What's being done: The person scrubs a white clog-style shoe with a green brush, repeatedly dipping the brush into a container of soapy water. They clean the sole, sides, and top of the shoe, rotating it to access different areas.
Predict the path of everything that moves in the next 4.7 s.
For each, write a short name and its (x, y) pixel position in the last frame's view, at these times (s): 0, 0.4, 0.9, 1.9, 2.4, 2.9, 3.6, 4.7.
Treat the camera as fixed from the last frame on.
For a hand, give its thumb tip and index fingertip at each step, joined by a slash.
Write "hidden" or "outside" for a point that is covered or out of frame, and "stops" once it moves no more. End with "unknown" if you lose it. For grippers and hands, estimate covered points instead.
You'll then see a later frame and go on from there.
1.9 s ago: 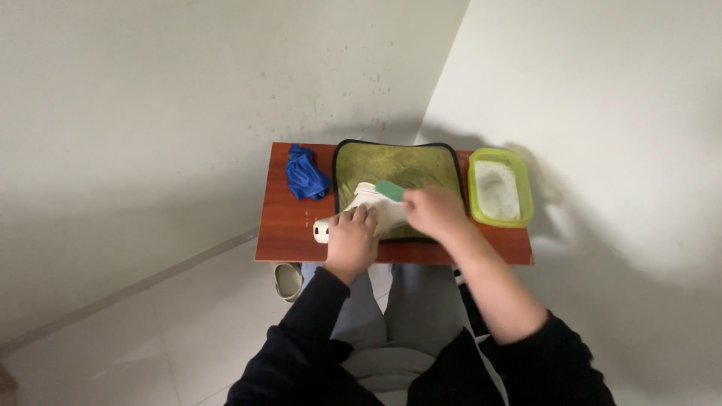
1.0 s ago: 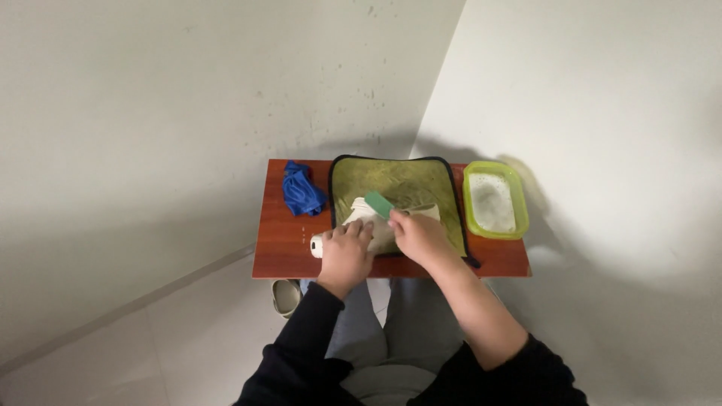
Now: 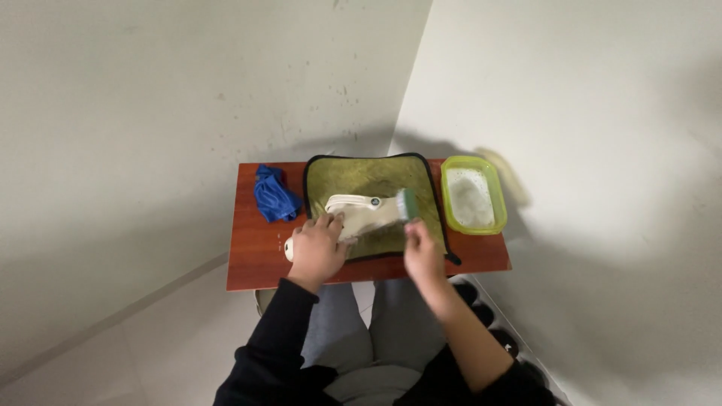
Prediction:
white clog shoe: (352, 222) (352, 221) (352, 220) (385, 195) (368, 183) (367, 184) (360, 200) (361, 212)
green scrub brush: (408, 210) (381, 230) (413, 208) (408, 166) (398, 163) (364, 221) (388, 194) (389, 214)
left hand: (344, 245)/(341, 219) (347, 247)/(340, 220) (338, 249)/(337, 219) (393, 223)/(360, 176) (384, 210)/(357, 190) (378, 214)/(358, 189) (381, 230)/(358, 188) (380, 239)/(358, 214)
right hand: (408, 233)/(406, 231) (385, 250)/(386, 251) (413, 229)/(411, 229) (419, 190)/(412, 193) (403, 188)/(404, 188) (379, 243)/(375, 240) (393, 221)/(397, 225) (393, 242)/(392, 251)

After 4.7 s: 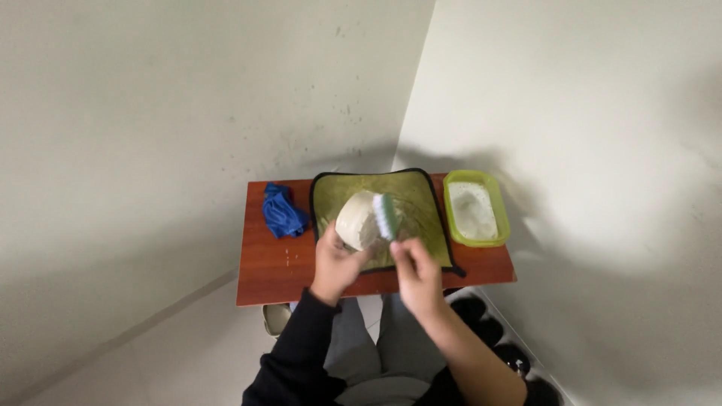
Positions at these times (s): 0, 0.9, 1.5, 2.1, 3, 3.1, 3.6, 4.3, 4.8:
white clog shoe: (361, 220) (357, 222) (353, 228) (345, 224) (358, 227) (358, 227) (358, 229) (358, 231) (364, 231)
green scrub brush: (388, 221) (386, 218) (390, 220) (372, 231) (339, 266) (379, 236) (384, 243) (411, 235) (396, 238)
left hand: (379, 245)/(358, 221) (371, 247)/(342, 226) (356, 242)/(329, 222) (336, 227)/(311, 223) (327, 237)/(321, 233) (325, 233)/(321, 229) (331, 230)/(321, 227) (322, 229)/(318, 231) (340, 237)/(324, 235)
right hand: (392, 248)/(391, 257) (392, 236)/(390, 240) (397, 239)/(394, 240) (377, 261)/(379, 244) (355, 291)/(353, 292) (389, 259)/(385, 260) (389, 267)/(388, 269) (415, 258)/(414, 256) (402, 264)/(399, 262)

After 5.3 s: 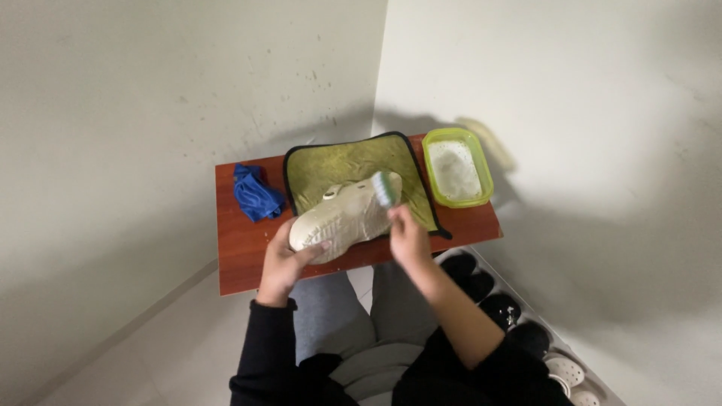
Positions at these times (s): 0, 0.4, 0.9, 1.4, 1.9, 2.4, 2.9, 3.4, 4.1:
white clog shoe: (345, 218) (350, 216) (352, 217) (350, 214) (356, 214) (342, 214) (342, 212) (356, 204) (360, 207)
green scrub brush: (386, 194) (416, 184) (370, 217) (395, 199) (340, 243) (403, 193) (384, 202) (397, 188) (377, 198)
left hand: (335, 245)/(311, 216) (324, 256)/(303, 219) (327, 265)/(318, 234) (333, 263)/(320, 234) (333, 262)/(320, 233) (324, 261)/(308, 230) (315, 259)/(300, 230) (318, 240)/(308, 214) (328, 243)/(311, 219)
right hand: (392, 217)/(390, 216) (417, 200)/(414, 203) (381, 249)/(377, 248) (398, 227)/(395, 225) (354, 271)/(353, 272) (406, 214)/(407, 217) (393, 224)/(395, 224) (402, 210)/(401, 210) (383, 220)/(384, 217)

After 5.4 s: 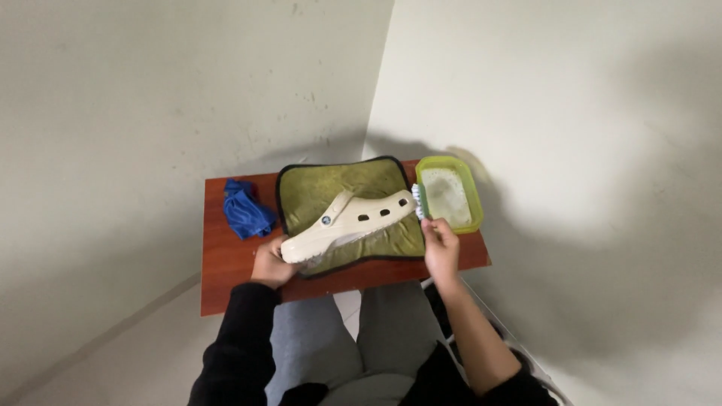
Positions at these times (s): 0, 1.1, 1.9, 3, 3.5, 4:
green scrub brush: (421, 206) (391, 198) (371, 204) (360, 226) (391, 206) (347, 230)
right hand: (423, 223)/(426, 230) (394, 224)/(393, 221) (373, 234)/(369, 230) (371, 251)/(368, 246) (391, 234)/(389, 230) (359, 251)/(356, 247)

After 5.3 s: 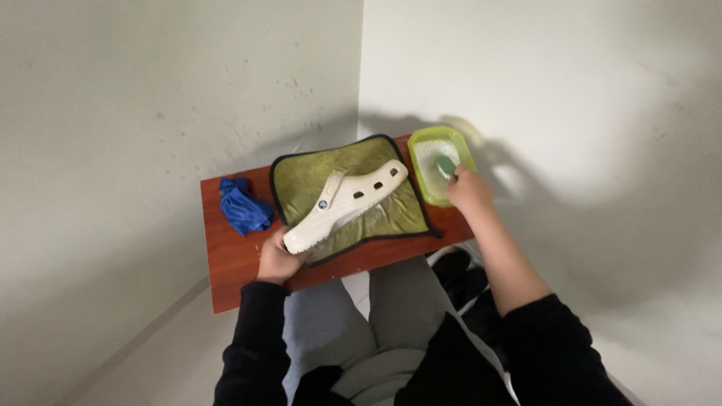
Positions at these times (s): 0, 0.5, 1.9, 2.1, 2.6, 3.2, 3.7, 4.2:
green scrub brush: (448, 169) (450, 164) (347, 211) (375, 194) (356, 224) (388, 211) (405, 189) (372, 208)
left hand: (314, 249)/(301, 234) (350, 196)/(319, 187) (336, 192)/(336, 185) (348, 198)/(347, 191) (351, 194)/(347, 187) (347, 196)/(344, 189) (353, 198)/(349, 195) (354, 192)/(352, 196)
right hand: (450, 180)/(453, 179) (455, 175)/(455, 181) (355, 239)/(352, 232) (382, 220)/(377, 212) (370, 252)/(362, 237) (395, 244)/(390, 224) (404, 214)/(404, 196) (374, 235)/(372, 229)

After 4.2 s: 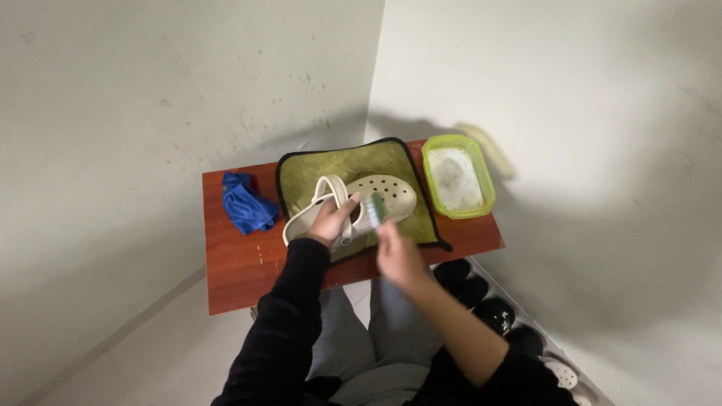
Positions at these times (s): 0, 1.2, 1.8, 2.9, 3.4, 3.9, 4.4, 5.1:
white clog shoe: (352, 208) (354, 203) (350, 203) (348, 204) (337, 217) (349, 219) (355, 216) (356, 215)
green scrub brush: (378, 213) (364, 194) (360, 173) (402, 199) (442, 187) (428, 186) (348, 239) (380, 215)
left hand: (361, 196)/(358, 199) (353, 206)/(352, 218) (353, 204)/(353, 214) (352, 199)/(350, 207) (366, 209)/(345, 209) (315, 203)/(318, 209) (273, 203)/(323, 191) (331, 208)/(317, 209)
right hand: (379, 241)/(376, 235) (374, 219)/(368, 210) (368, 198)/(358, 191) (414, 213)/(409, 213) (445, 198)/(447, 189) (435, 185)/(431, 190) (365, 260)/(353, 244) (389, 229)/(390, 228)

